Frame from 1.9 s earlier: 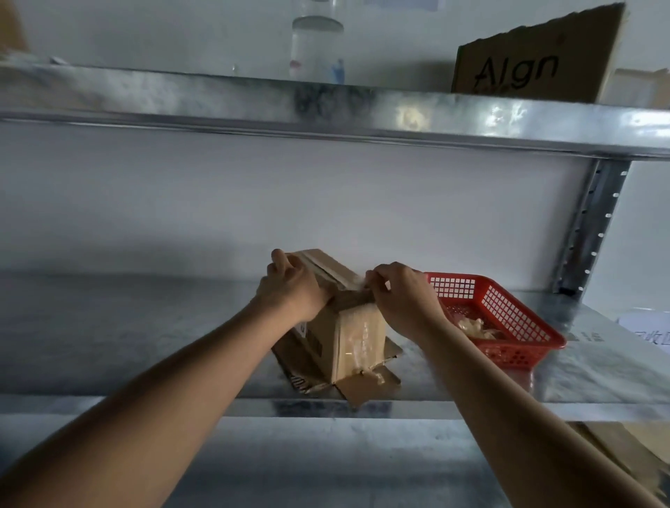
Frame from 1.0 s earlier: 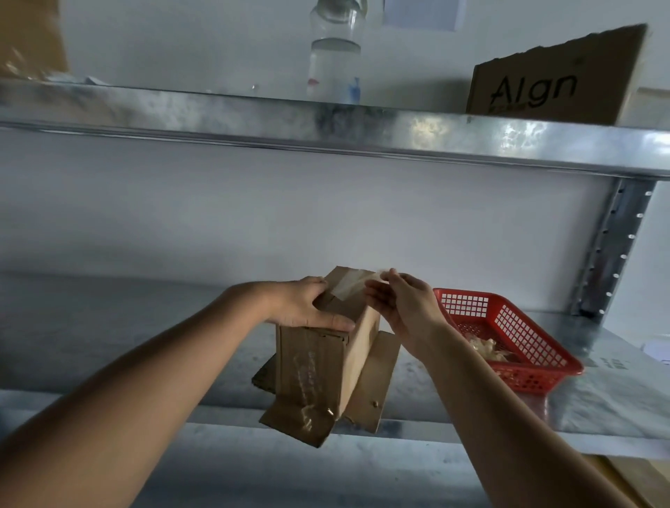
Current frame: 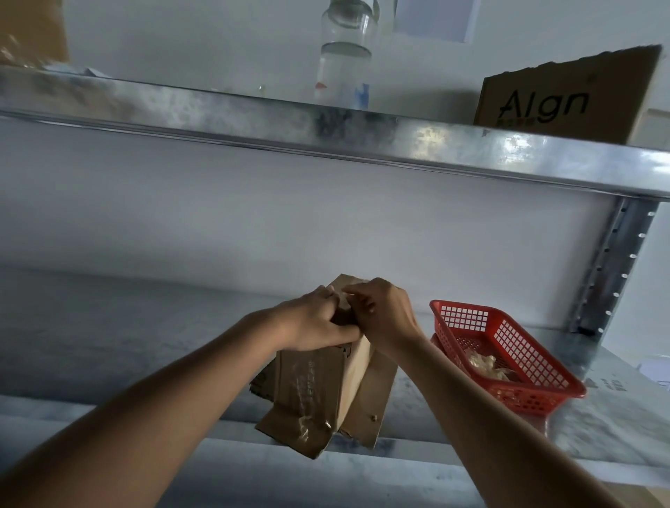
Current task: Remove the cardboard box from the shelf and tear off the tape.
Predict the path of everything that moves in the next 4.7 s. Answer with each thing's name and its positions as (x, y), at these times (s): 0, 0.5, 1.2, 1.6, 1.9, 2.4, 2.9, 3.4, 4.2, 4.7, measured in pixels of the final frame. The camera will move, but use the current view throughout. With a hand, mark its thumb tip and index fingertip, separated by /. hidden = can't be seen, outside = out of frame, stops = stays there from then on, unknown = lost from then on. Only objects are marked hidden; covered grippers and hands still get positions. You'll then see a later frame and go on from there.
narrow brown cardboard box with barcode: (328, 363) (321, 359) (308, 356) (313, 359) (312, 359) (312, 360) (295, 358) (301, 361) stops
strip of clear packing tape: (345, 300) (346, 297) (347, 294) (319, 284) (309, 288) (333, 284) (337, 306) (358, 312) (354, 302) (358, 303)
left hand: (361, 330)/(347, 329) (336, 336)/(335, 320) (286, 330)/(323, 297) (323, 330)/(335, 308) (324, 332)/(336, 317) (324, 329)/(337, 309) (305, 329)/(327, 308) (314, 332)/(323, 309) (344, 338)/(345, 313) (340, 337)/(344, 308)
right hand: (359, 300)/(338, 295) (335, 302)/(326, 313) (371, 286)/(363, 283) (366, 283)/(348, 271) (324, 302)/(321, 262) (333, 279)/(321, 270) (342, 301)/(338, 298) (373, 300)/(364, 302) (343, 307)/(347, 296) (365, 295)/(355, 298)

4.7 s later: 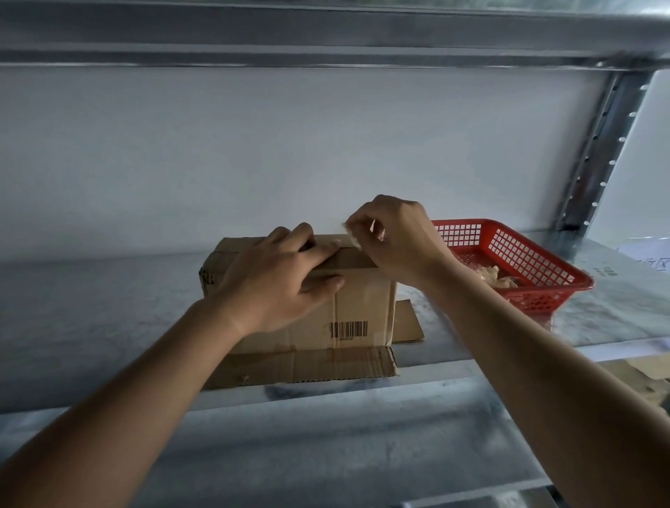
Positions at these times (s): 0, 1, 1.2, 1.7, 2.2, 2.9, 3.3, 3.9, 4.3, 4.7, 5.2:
narrow brown cardboard box with barcode: (303, 307) (292, 294) (290, 294) (286, 288) (287, 287) (287, 287) (292, 285) (296, 278) (297, 277) (299, 272) (324, 271)
strip of clear packing tape: (351, 236) (365, 242) (356, 245) (382, 242) (376, 252) (376, 255) (379, 270) (378, 278) (377, 284) (408, 267) (449, 236)
left hand: (341, 276)/(338, 243) (353, 264)/(325, 259) (351, 270)/(345, 251) (340, 259)/(341, 230) (341, 259)/(340, 231) (348, 267)/(341, 233) (350, 270)/(351, 230) (362, 251)/(361, 237) (357, 256)/(375, 242) (367, 244)/(371, 238) (404, 277)/(408, 236)
right hand: (359, 224)/(349, 230) (373, 244)/(375, 241) (375, 245)/(375, 246) (393, 234)/(390, 235) (382, 247)/(381, 234) (379, 251)/(379, 251) (386, 267)/(386, 264) (389, 280)/(382, 269) (392, 280)/(380, 278) (412, 258)/(405, 251) (440, 233)/(448, 229)

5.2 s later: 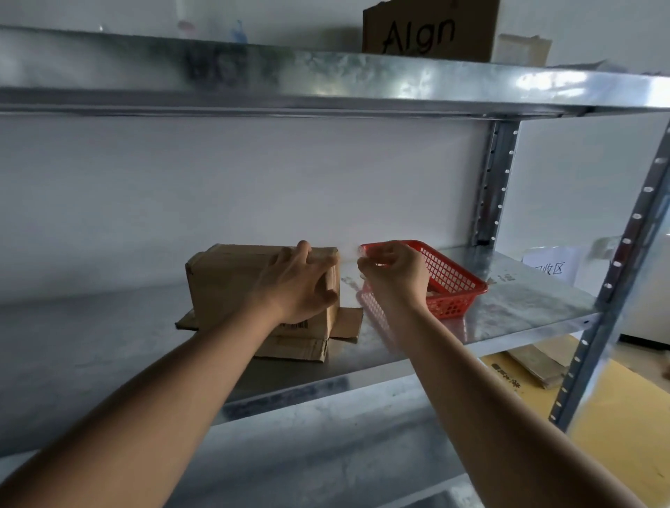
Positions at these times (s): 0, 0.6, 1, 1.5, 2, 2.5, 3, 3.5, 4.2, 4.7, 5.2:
narrow brown cardboard box with barcode: (265, 296) (309, 291) (312, 291) (312, 290) (316, 290) (315, 303) (290, 316) (286, 315) (287, 306) (273, 309) (305, 313)
strip of clear packing tape: (362, 258) (412, 278) (415, 283) (417, 280) (426, 286) (426, 286) (426, 286) hidden hidden hidden hidden
left hand: (336, 295)/(338, 259) (380, 278)/(373, 241) (380, 277)/(373, 241) (379, 275)/(371, 240) (380, 281)/(375, 233) (321, 263)/(315, 248) (203, 264)/(194, 283) (226, 307)/(238, 256) (223, 284)/(207, 225) (148, 273)/(133, 233) (256, 314)/(222, 258)
right hand: (361, 256)/(366, 252) (407, 270)/(398, 261) (399, 274)/(401, 272) (403, 280)/(405, 271) (402, 258)/(392, 249) (354, 262)/(351, 244) (349, 263)/(351, 252) (362, 279)/(355, 275) (346, 293)/(358, 254) (348, 328)/(356, 273) (389, 264)/(396, 261)

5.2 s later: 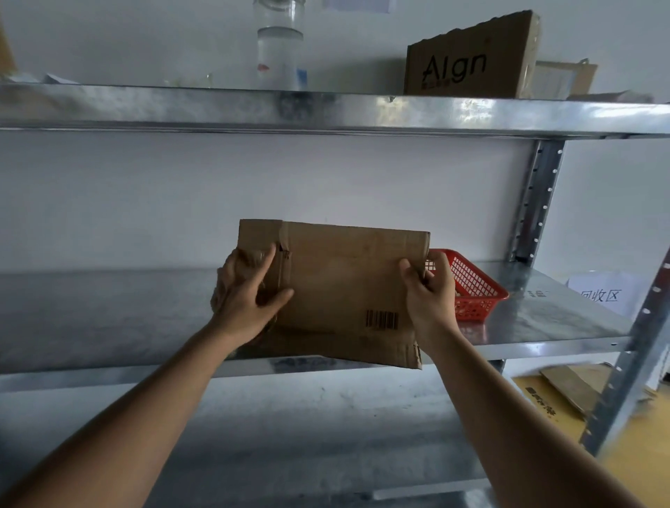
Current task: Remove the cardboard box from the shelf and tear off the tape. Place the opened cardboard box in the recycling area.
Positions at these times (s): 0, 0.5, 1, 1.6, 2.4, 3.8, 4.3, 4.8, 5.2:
narrow brown cardboard box with barcode: (330, 293) (333, 302) (329, 330) (444, 417) outside outside outside (614, 396) (599, 394)
left hand: (292, 290)/(272, 244) (294, 292)/(265, 255) (293, 312)/(267, 280) (398, 387)/(364, 335) outside outside (657, 378)/(632, 365) (611, 391)/(591, 379) (604, 398)/(584, 382)
right hand: (403, 261)/(409, 259) (389, 282)/(419, 252) (387, 317)/(404, 293) (526, 440)/(557, 401) outside outside outside (647, 381)/(642, 372) (630, 376)/(626, 367)

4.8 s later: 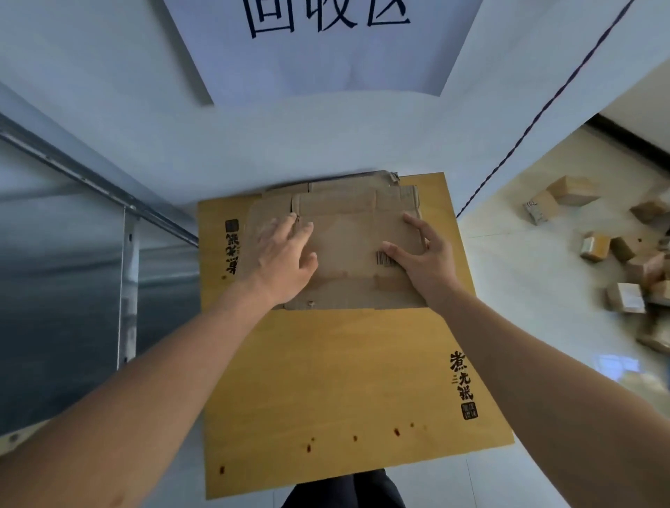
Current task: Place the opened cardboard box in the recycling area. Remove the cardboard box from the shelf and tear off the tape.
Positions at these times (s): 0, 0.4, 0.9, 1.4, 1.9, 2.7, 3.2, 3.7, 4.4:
narrow brown cardboard box with barcode: (337, 249) (337, 233) (335, 230) (335, 232) (328, 234) (328, 234) (328, 234) hidden hidden
left hand: (314, 252)/(307, 221) (321, 249)/(316, 216) (323, 243)/(321, 209) (324, 245)/(320, 210) (309, 243)/(306, 197) outside unknown
right hand: (379, 242)/(401, 214) (379, 218)/(400, 191) (361, 236)/(358, 205) (346, 248)/(354, 209) (332, 235)/(341, 201) outside unknown

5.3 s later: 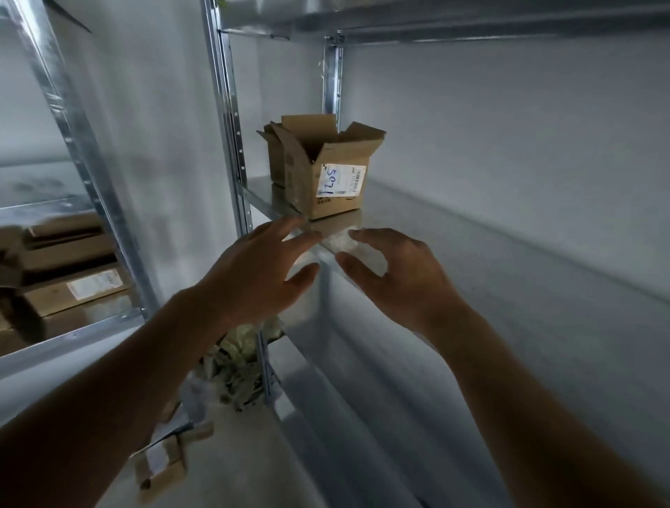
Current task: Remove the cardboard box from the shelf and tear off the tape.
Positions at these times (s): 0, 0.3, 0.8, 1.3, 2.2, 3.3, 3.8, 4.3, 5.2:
brown cardboard box with white label: (326, 171) (326, 171) (317, 170) (336, 170) (409, 183) (630, 349) (659, 363) (656, 362) outside
left hand: (316, 267)/(318, 234) (293, 215)/(296, 193) (281, 185)/(285, 173) (294, 177)/(298, 161) (364, 134)/(371, 121) outside outside outside outside
right hand: (340, 253)/(347, 231) (306, 190)/(316, 179) (295, 123)/(308, 139) (318, 126)/(330, 142) (385, 188)/(425, 123) outside outside outside outside

